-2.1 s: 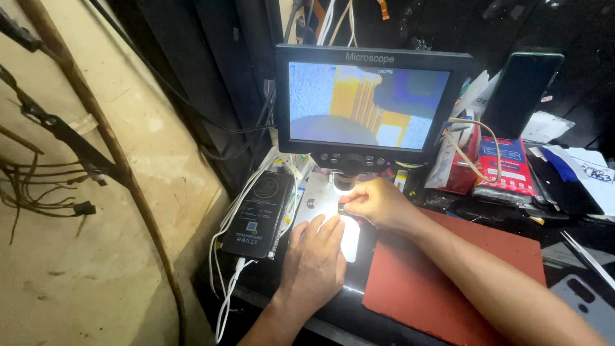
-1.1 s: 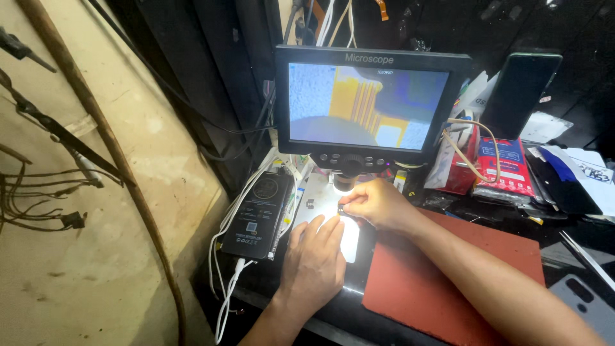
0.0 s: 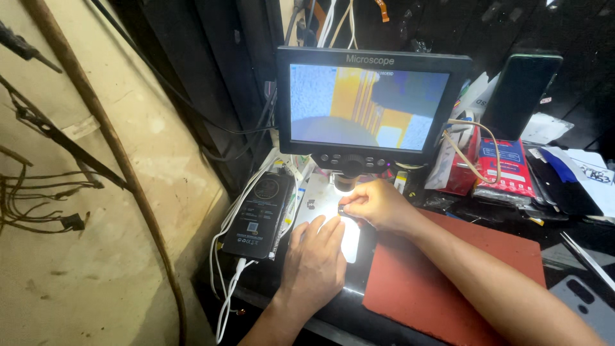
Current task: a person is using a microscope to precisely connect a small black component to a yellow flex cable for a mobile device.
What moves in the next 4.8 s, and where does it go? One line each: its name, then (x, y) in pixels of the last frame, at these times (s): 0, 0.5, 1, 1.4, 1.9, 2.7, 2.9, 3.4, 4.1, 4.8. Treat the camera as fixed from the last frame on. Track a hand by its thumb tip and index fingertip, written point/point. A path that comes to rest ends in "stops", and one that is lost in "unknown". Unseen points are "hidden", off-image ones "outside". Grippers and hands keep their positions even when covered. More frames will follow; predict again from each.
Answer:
right hand: (345, 207)/(341, 208) (346, 207)/(340, 207) (346, 207)/(340, 210) (347, 208)/(341, 207) (346, 207)/(357, 211) (347, 208)/(341, 207) stops

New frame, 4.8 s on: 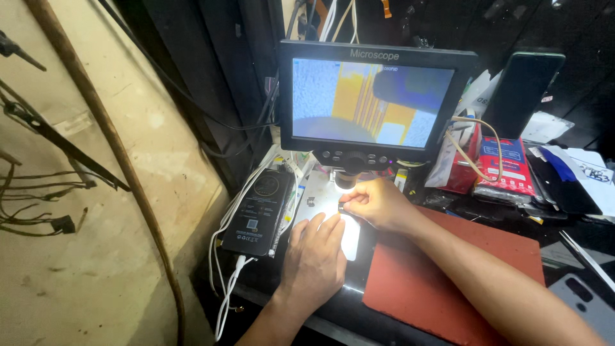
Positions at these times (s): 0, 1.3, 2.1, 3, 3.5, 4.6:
small flat black blade-like piece: (342, 205) (342, 205) (342, 204) (343, 229) (339, 242) (346, 218)
left hand: (337, 249)/(343, 222) (337, 248)/(343, 221) (336, 247)/(342, 221) (336, 244)/(341, 227) (338, 247)/(338, 237) (337, 244)/(341, 227)
right hand: (346, 205)/(341, 208) (344, 205)/(340, 205) (345, 204)/(340, 205) (346, 236)/(332, 220) (349, 254)/(329, 243) (351, 229)/(350, 217)

